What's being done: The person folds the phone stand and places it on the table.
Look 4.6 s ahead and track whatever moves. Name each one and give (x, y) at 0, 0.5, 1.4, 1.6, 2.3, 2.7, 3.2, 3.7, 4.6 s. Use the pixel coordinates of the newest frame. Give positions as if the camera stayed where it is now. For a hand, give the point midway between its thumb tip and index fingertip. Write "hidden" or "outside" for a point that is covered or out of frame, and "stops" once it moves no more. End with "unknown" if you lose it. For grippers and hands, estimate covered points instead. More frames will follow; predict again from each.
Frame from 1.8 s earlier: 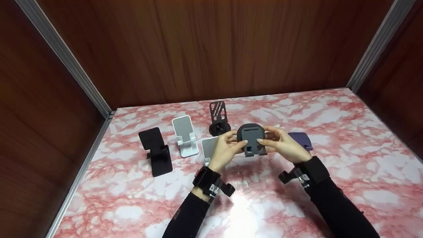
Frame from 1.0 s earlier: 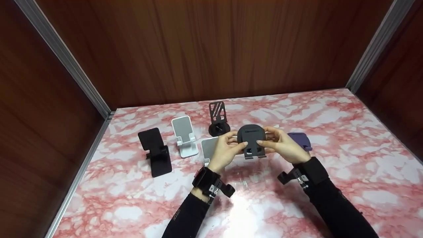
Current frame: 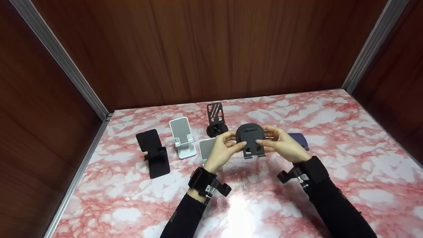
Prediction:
dark gray folding phone stand: (251, 139) (255, 137) (269, 138) (278, 137) (304, 135) (319, 135) (323, 139) stops
left hand: (248, 137) (243, 128) (227, 133) (220, 136) (210, 137) (211, 137) unknown
right hand: (259, 134) (264, 130) (278, 131) (286, 130) (315, 130) (331, 132) (332, 132) (330, 133) (331, 136)

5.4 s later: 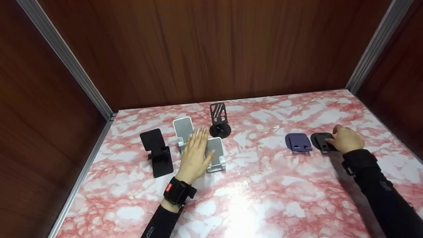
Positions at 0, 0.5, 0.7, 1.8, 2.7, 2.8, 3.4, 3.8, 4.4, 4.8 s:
white phone stand with gray pad: (216, 154) (216, 154) (216, 154) (216, 154) (214, 154) (214, 154) (215, 152) (223, 150) (229, 145) (231, 146)
right hand: (333, 135) (324, 129) (316, 124) (285, 127) (269, 133) (268, 133) (259, 137) (252, 143) (243, 149) (239, 155)

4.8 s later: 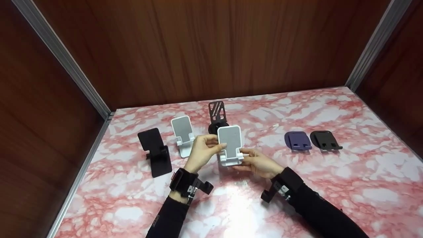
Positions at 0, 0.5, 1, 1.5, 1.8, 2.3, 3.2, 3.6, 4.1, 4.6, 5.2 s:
left hand: (229, 141) (227, 142) (226, 139) (226, 138) (224, 138) (223, 138) (225, 141) (227, 142) (229, 143) (224, 131) (231, 140)
right hand: (238, 154) (238, 154) (238, 152) (237, 152) (236, 154) (236, 154) (242, 148) (244, 150) (242, 150) (243, 147) (244, 147)

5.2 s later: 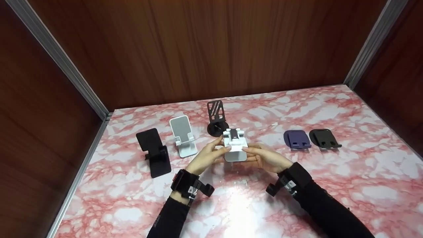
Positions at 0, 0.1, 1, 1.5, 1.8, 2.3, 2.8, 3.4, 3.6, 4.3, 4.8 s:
white phone stand with gray pad: (235, 145) (235, 144) (236, 143) (237, 143) (237, 143) (238, 142) (251, 135) (268, 138) (271, 138) (274, 139) (274, 140)
right hand: (243, 147) (243, 147) (246, 147) (246, 147) (246, 148) (247, 146) (260, 139) (276, 141) (279, 140) (284, 141) (285, 146)

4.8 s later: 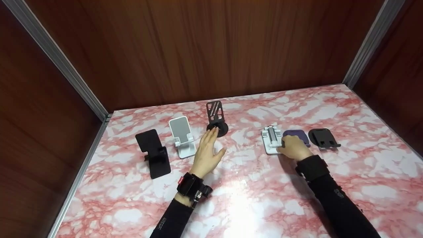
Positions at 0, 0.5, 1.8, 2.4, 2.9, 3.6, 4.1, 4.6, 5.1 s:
black slotted phone stand with round base: (216, 118) (216, 118) (216, 118) (216, 118) (216, 118) (216, 118) (217, 122) (225, 123) (237, 132)
left hand: (225, 136) (224, 136) (217, 134) (218, 126) (215, 115) (214, 113) (216, 118) (223, 119) (235, 128)
right hand: (284, 146) (282, 140) (264, 131) (264, 131) (261, 133) (261, 133) (260, 134) (257, 136) (252, 135)

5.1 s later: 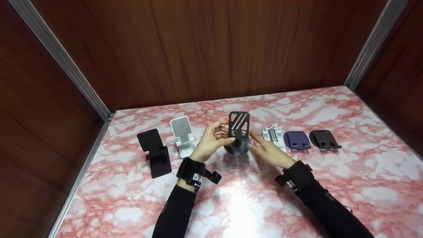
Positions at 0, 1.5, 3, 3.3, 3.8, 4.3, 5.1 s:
black slotted phone stand with round base: (238, 133) (247, 137) (251, 135) (250, 136) (248, 135) stops
left hand: (236, 129) (240, 134) (245, 128) (246, 132) (244, 133) stops
right hand: (253, 135) (257, 133) (261, 128) (260, 129) (258, 131) (255, 132) (255, 134)

